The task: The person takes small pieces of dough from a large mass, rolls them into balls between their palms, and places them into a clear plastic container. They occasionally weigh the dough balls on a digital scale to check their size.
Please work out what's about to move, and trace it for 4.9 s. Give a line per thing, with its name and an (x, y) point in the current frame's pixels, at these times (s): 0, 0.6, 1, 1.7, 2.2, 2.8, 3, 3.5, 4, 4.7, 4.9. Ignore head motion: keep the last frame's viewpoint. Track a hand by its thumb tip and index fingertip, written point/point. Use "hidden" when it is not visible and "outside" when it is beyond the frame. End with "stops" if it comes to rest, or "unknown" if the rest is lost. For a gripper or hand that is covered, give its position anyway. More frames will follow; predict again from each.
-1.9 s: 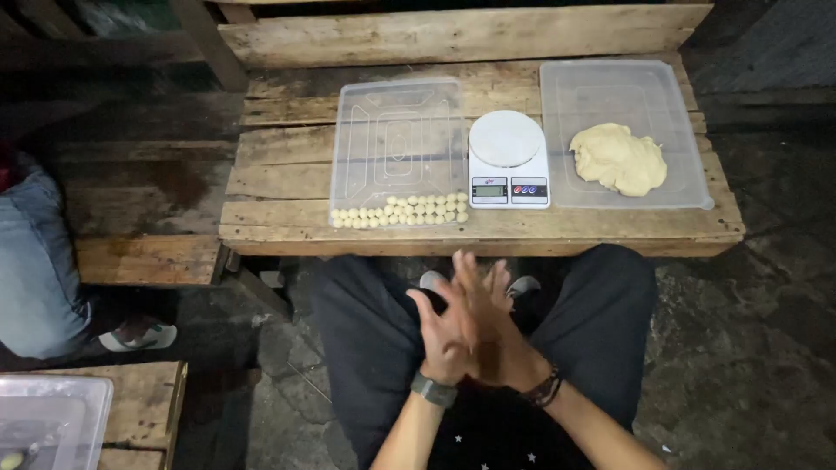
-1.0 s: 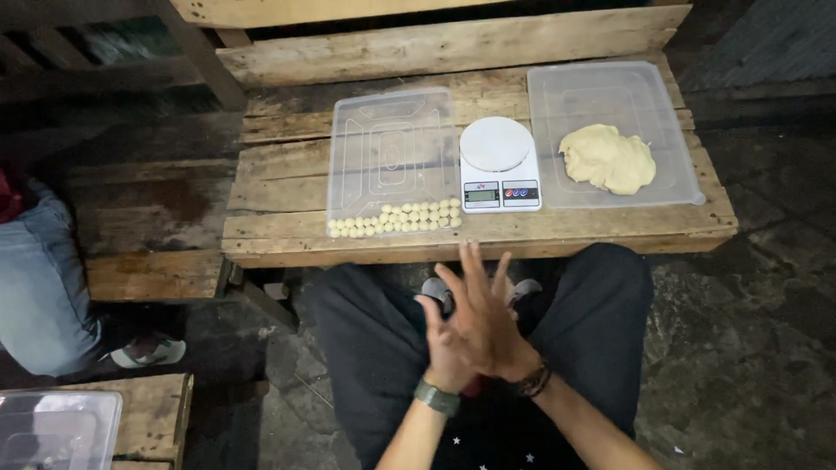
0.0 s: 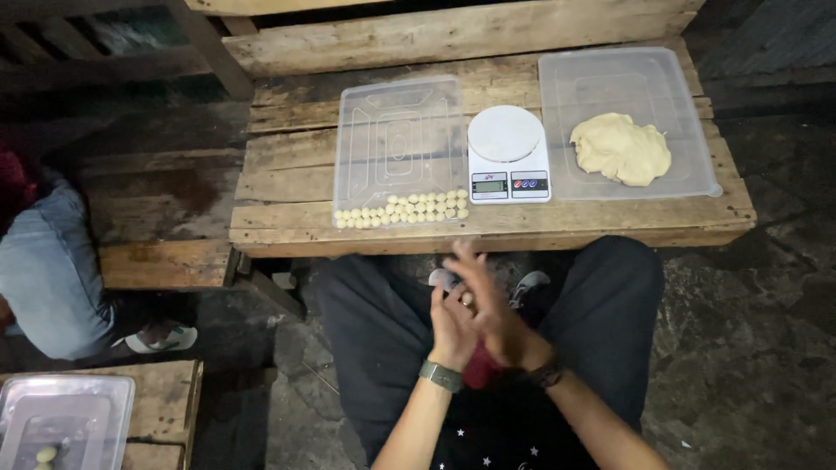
small dough ball: (468, 299) hidden hidden (378, 202) stops
small dough ball: hidden hidden hidden hidden hidden (634, 151) (634, 149) (645, 141) (630, 139) (476, 258) (474, 257)
left hand: (435, 277)/(471, 280) (367, 200)/(375, 187) (376, 188)/(383, 188) (484, 301)/(487, 311) (483, 303)/(481, 303) (487, 282)/(485, 287) (487, 281)/(483, 288) (486, 270)/(484, 276) (478, 268)/(480, 270) (481, 260)/(483, 251) (473, 260)/(471, 249)
right hand: (470, 327)/(443, 262) (499, 261)/(489, 261) (498, 259)/(490, 264) (609, 166)/(631, 143) (613, 167)/(615, 154) (628, 149)/(627, 152) (628, 146)/(630, 145) (639, 145)/(646, 138) (630, 140)/(631, 138) (475, 258)/(477, 262) (475, 269)/(470, 252)

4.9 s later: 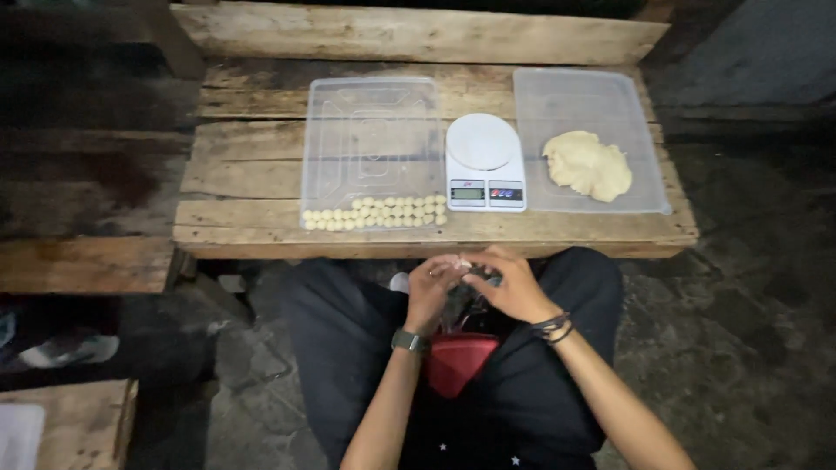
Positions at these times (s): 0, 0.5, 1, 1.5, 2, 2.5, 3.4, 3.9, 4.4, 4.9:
small dough ball: (464, 264) (432, 216) (458, 233) (473, 240) (462, 245) (474, 254) (466, 264) (443, 281) (447, 290) hidden
left hand: (460, 266)/(457, 255) (430, 220)/(430, 208) (452, 232)/(453, 229) (464, 245)/(461, 233) (469, 257)/(462, 239) (474, 253)/(474, 245) (465, 267)/(463, 250) (457, 289)/(449, 272) (448, 284)/(458, 289) (440, 281)/(445, 272)
right hand: (467, 277)/(463, 259) (594, 183)/(606, 165) (606, 178)/(604, 177) (490, 242)/(481, 225) (470, 245)/(465, 241) (485, 252)/(496, 248) (484, 261)/(489, 254) (566, 191)/(564, 180) (609, 153)/(606, 155) (612, 157)/(612, 148)

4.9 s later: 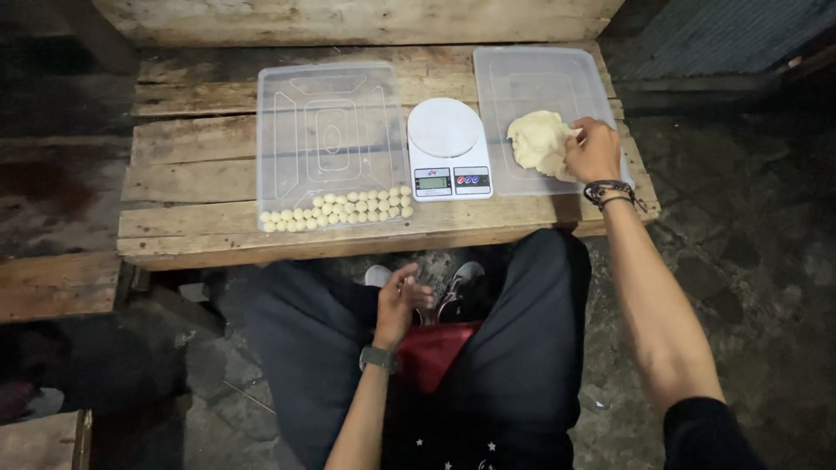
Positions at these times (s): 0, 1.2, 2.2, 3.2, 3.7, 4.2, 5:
left hand: (411, 277)/(416, 267) (405, 269)/(413, 263) (401, 270)/(402, 276) (384, 316)/(446, 276) (360, 320)/(418, 273) (357, 337)/(423, 288) (370, 327)/(430, 285)
right hand: (573, 137)/(572, 129) (460, 144)/(454, 135) (449, 146)/(440, 139) (424, 377)/(407, 284) (367, 321)/(423, 280) outside/(370, 404) outside/(369, 373)

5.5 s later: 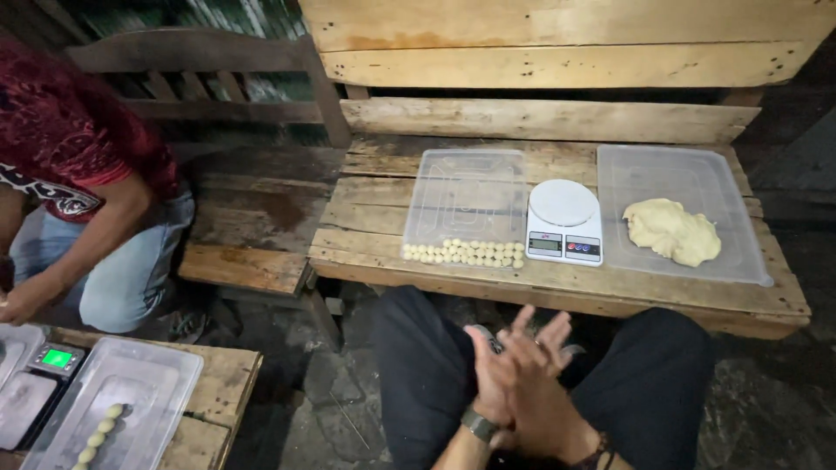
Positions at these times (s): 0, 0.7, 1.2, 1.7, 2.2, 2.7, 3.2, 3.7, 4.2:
left hand: (471, 330)/(532, 308) (477, 385)/(516, 333) (477, 330)/(534, 310) (472, 325)/(529, 307) (462, 291)/(476, 284) (438, 236)/(436, 231) (445, 226)/(445, 224) (530, 347)/(523, 351) (523, 346)/(522, 345)
right hand: (491, 434)/(485, 358) (524, 365)/(538, 336) (492, 426)/(489, 359) (502, 361)/(506, 307) (575, 305)/(551, 298) (524, 320)/(523, 331) (547, 312)/(547, 320) (663, 253)/(681, 231) (678, 247)/(683, 244)

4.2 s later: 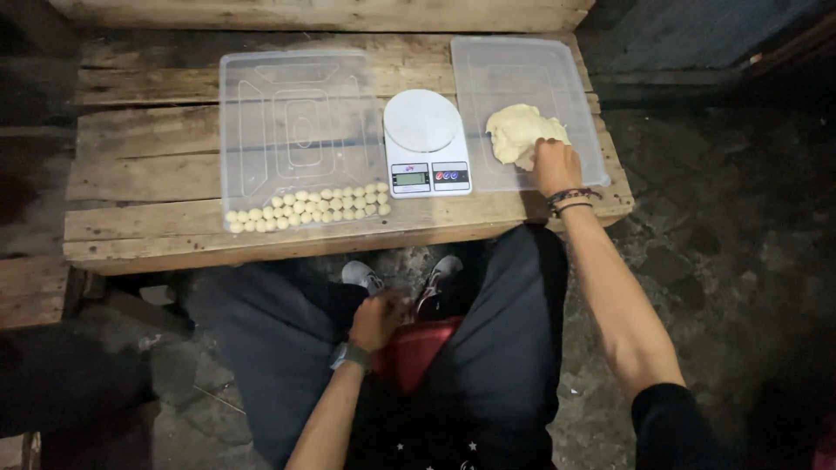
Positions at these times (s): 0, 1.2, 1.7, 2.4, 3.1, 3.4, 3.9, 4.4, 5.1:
small dough ball: hidden (419, 124) (417, 124) (417, 124) (417, 124) (415, 128) (415, 131) (423, 128) (401, 282)
left hand: (406, 303)/(404, 300) (405, 302)/(406, 296) (406, 303)/(407, 303) (404, 307)/(401, 308) (403, 306)/(404, 300) (402, 307)/(404, 300) (402, 307)/(402, 303) (402, 305)/(401, 304) (397, 281)/(401, 272)
right hand: (536, 161)/(541, 156) (426, 123)/(424, 122) (538, 158)/(548, 143) (565, 144)/(560, 144) (433, 130)/(421, 117) (423, 131)/(420, 119) (422, 135)/(418, 130) (431, 136)/(425, 131) (406, 291)/(402, 290)

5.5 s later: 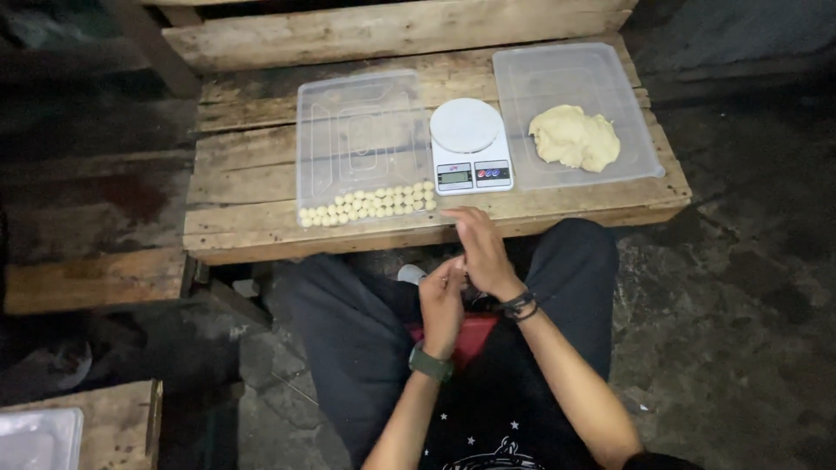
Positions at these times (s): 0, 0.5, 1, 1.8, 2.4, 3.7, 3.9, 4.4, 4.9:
small dough ball: hidden hidden hidden (445, 316) (443, 301) (445, 262) (445, 267) (447, 260) (448, 269)
left hand: (458, 262)/(467, 254) (433, 269)/(463, 252) (394, 266)/(423, 238) (422, 273)/(455, 277) (440, 295)/(442, 280) (440, 264)/(430, 250) (439, 263)/(428, 247) (461, 268)/(443, 244) (449, 267)/(443, 253)
right hand: (465, 218)/(444, 212) (436, 286)/(429, 227) (397, 318)/(400, 247) (496, 255)/(487, 220) (598, 160)/(594, 163) (444, 279)/(443, 277) (440, 276)/(446, 262) (449, 268)/(447, 262) (452, 274)/(451, 257)

